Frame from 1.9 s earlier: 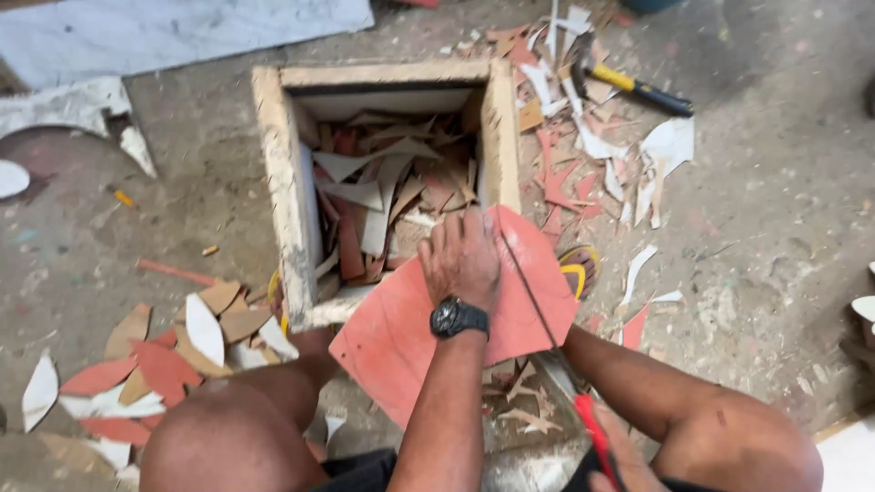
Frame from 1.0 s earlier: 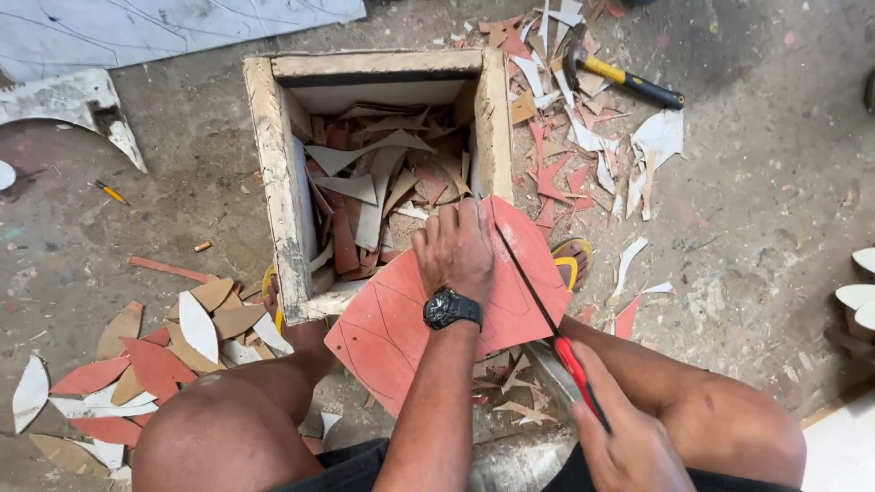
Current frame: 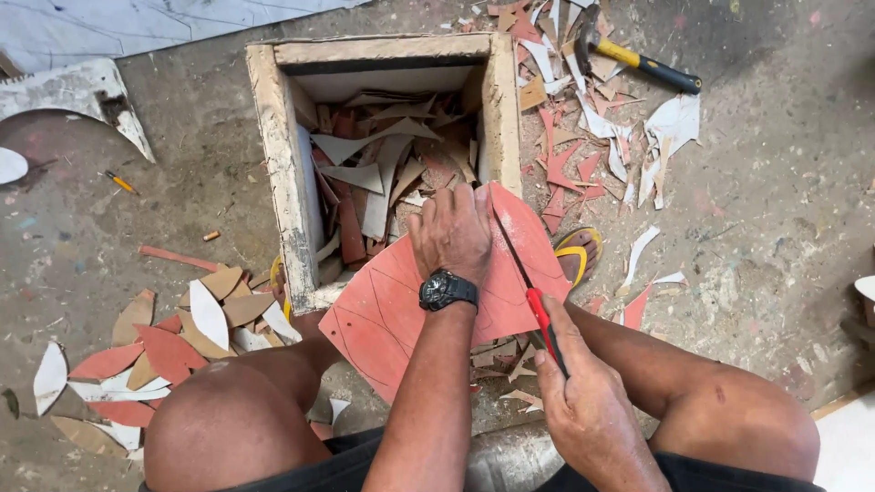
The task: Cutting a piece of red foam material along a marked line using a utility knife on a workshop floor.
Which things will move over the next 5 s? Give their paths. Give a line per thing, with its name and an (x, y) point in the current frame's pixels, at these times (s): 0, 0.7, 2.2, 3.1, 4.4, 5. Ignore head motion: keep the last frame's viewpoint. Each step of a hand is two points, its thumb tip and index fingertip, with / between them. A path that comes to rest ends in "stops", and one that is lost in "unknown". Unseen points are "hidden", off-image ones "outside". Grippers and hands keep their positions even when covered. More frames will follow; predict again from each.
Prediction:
red-handled hand saw: (532, 292) (547, 328) (540, 326) (569, 357) (545, 326) (551, 333)
right hand: (545, 357)/(549, 295) (563, 387)/(561, 328) (549, 387)/(555, 324) (588, 421)/(583, 363) (556, 378)/(556, 320) (568, 395)/(563, 331)

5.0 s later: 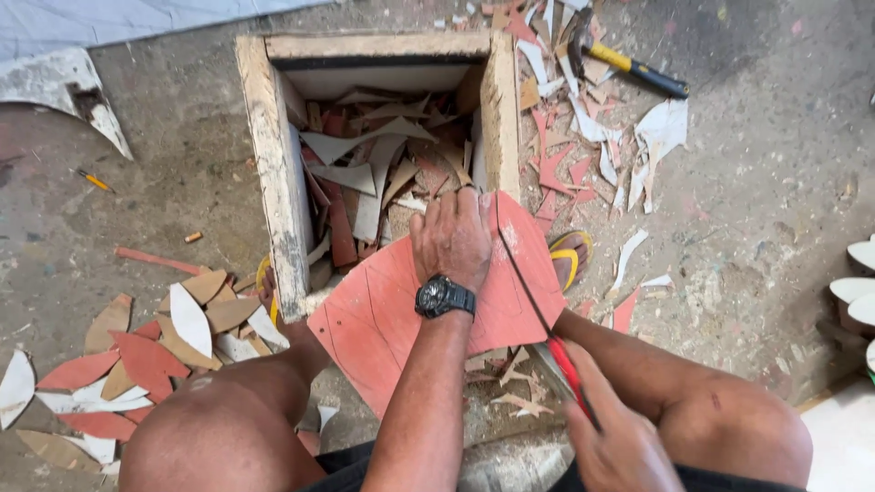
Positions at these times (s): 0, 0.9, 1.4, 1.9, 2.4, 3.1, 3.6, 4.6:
red-handled hand saw: (554, 342) (523, 292) (520, 282) (534, 312) (525, 284) (522, 273) (566, 346) (589, 391)
left hand: (480, 203)/(472, 212) (486, 202)/(472, 218) (486, 224)/(471, 194) (481, 237)/(471, 201) (489, 239)/(471, 204) stops
right hand: (572, 405)/(566, 340) (534, 344)/(537, 288) (525, 337)/(528, 280) (545, 375)/(546, 310) (541, 337)/(528, 279) (533, 329)/(530, 270) (587, 410)/(581, 344) (613, 468)/(605, 402)

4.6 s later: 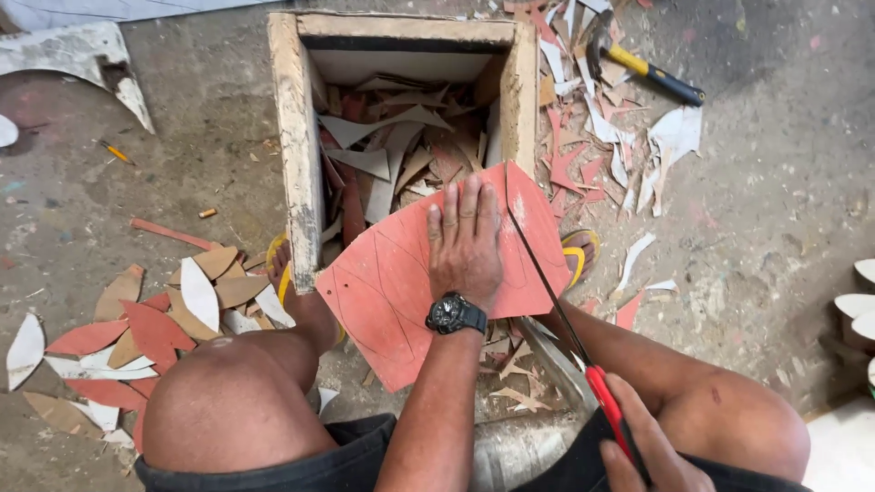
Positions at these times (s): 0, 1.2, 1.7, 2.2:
red-handled hand saw: (592, 369) (553, 286) (579, 341) (613, 377)
right hand: (613, 443)/(608, 380) (564, 346)/(558, 285) (600, 400)/(594, 338) (637, 429)/(619, 372)

